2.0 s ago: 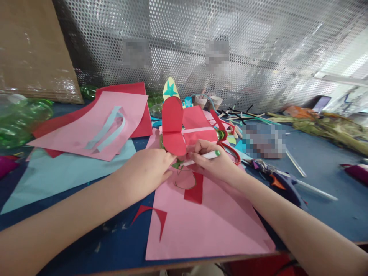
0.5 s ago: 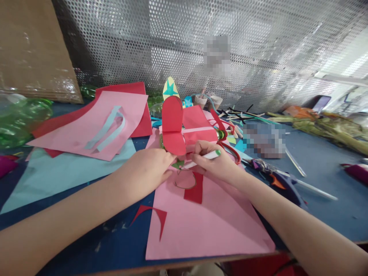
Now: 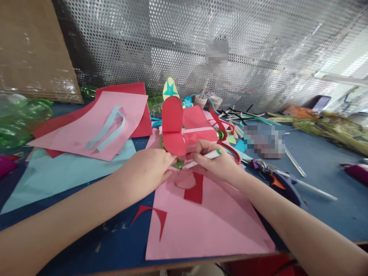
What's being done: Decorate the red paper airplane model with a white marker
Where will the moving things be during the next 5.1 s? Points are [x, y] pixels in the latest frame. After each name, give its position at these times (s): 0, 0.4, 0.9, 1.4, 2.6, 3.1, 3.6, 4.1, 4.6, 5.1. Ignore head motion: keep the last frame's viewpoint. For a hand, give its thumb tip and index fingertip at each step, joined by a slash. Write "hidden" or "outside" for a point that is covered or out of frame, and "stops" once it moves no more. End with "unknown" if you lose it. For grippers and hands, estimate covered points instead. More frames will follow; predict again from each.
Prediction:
white marker with green end: [202, 159] [203, 158] [203, 159] [202, 158] [202, 158] [202, 158] [202, 159] [202, 159] [204, 158] [208, 152]
right hand: [192, 158]/[201, 159] [193, 156]/[201, 159] [193, 157]/[201, 159] [193, 157]/[201, 158] [192, 156]/[199, 158] [192, 157]/[199, 158] [193, 157]/[200, 159] [193, 156]/[201, 159] [192, 156]/[201, 157] [203, 138]/[206, 150]

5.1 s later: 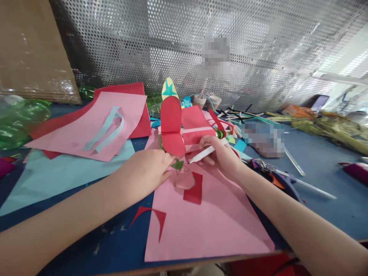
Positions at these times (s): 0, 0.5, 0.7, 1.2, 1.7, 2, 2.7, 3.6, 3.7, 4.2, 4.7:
white marker with green end: [208, 152] [200, 161] stops
right hand: [202, 138]/[206, 150] [187, 158]/[197, 160] [186, 158]/[197, 160] [186, 157]/[196, 160] [185, 159]/[196, 162] [185, 160]/[196, 163] [186, 158]/[197, 161] stops

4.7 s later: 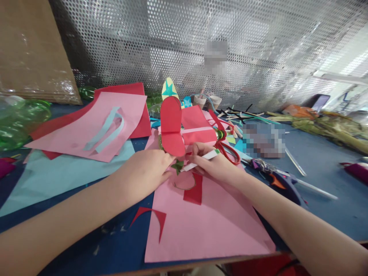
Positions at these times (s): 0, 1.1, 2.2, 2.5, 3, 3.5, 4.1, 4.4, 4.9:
white marker with green end: [201, 160] [205, 155] stops
right hand: [188, 158]/[198, 161] [193, 150]/[201, 154] [192, 153]/[200, 155] [193, 153]/[200, 155] [194, 153]/[201, 155] stops

